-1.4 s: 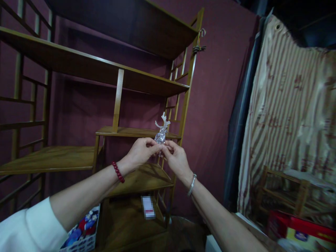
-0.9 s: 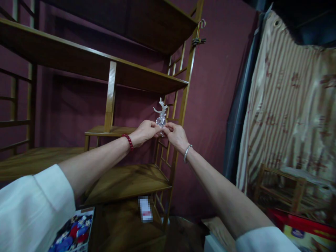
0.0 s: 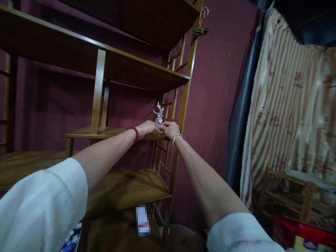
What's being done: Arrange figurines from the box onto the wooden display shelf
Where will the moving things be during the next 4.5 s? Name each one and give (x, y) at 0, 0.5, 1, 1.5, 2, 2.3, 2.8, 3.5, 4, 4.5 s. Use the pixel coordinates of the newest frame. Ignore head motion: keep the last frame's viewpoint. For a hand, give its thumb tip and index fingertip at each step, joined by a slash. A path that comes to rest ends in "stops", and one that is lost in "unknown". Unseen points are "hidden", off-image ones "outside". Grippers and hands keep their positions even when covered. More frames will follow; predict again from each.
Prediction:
left hand: (161, 132)/(163, 132) (160, 133)/(162, 133) (160, 134)/(164, 122) (157, 135)/(164, 125) (156, 136)/(166, 127) (159, 136)/(167, 129) (157, 136)/(166, 128) (160, 136)/(166, 128) (162, 133)/(165, 129) (159, 131)/(162, 129)

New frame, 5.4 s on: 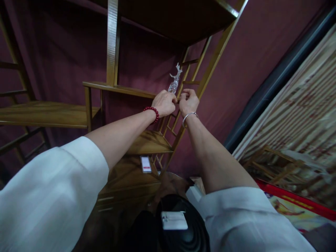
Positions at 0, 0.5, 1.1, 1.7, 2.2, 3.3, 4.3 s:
left hand: (170, 104)/(176, 103) (148, 143)/(156, 142) (81, 210)/(89, 207) (54, 208)/(63, 200) (65, 191)/(71, 182) (74, 179)/(77, 179) (76, 178)/(80, 178)
right hand: (186, 96)/(184, 91) (170, 114)/(174, 102) (112, 177)/(106, 167) (82, 194)/(76, 192) (78, 185)/(80, 180) (85, 175)/(83, 174) (86, 165)/(84, 163)

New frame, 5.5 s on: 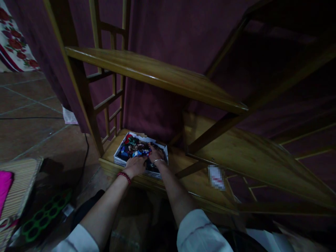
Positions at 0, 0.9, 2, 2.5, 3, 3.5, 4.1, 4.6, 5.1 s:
left hand: (145, 163)/(147, 161) (145, 165)/(149, 160) (138, 161)/(142, 155) (147, 164)/(151, 157) (137, 165)/(134, 169) (140, 164)/(143, 160) (132, 156)/(136, 153) (147, 162)/(150, 159) (149, 161)/(151, 158)
right hand: (151, 154)/(149, 146) (153, 159)/(151, 155) (143, 165)/(141, 164) (153, 159)/(150, 158) (144, 161)/(145, 168) (147, 159)/(145, 156) (154, 158)/(151, 155) (152, 160)/(149, 160) (155, 160)/(153, 153)

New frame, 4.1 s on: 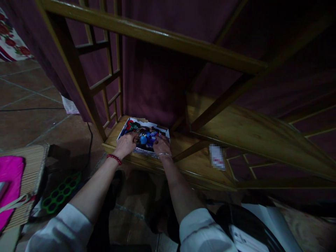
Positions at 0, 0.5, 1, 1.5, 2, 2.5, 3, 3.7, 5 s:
left hand: (135, 139)/(139, 137) (150, 145)/(153, 142) (152, 144)/(154, 141) (149, 147)/(152, 145) (133, 137)/(135, 135) (144, 140)/(145, 134) (149, 142)/(151, 142) (139, 137)/(142, 133) (140, 139)/(138, 134)

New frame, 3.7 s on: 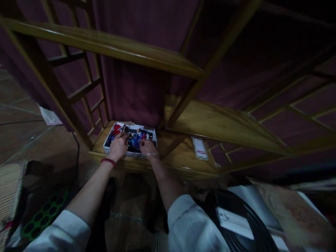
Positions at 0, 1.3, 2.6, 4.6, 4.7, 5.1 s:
left hand: (126, 140)/(129, 136) (127, 141)/(125, 137) (131, 138)/(129, 138) (143, 146)/(154, 145) (134, 137)/(140, 133) (125, 133)/(125, 131)
right hand: (141, 143)/(139, 145) (140, 145)/(138, 147) (140, 144)/(138, 145) (143, 138)/(139, 137) (141, 139)/(138, 137) (142, 139)/(143, 135)

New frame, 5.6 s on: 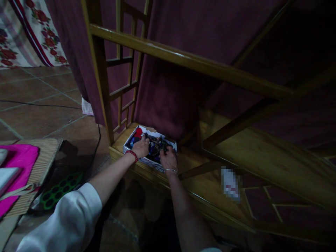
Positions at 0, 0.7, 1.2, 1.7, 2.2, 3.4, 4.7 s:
left hand: (146, 148)/(148, 142) (146, 148)/(144, 145) (149, 151)/(148, 149) (146, 149)/(146, 149) (147, 145)/(145, 143) (156, 147)/(155, 142) (160, 146)/(157, 144)

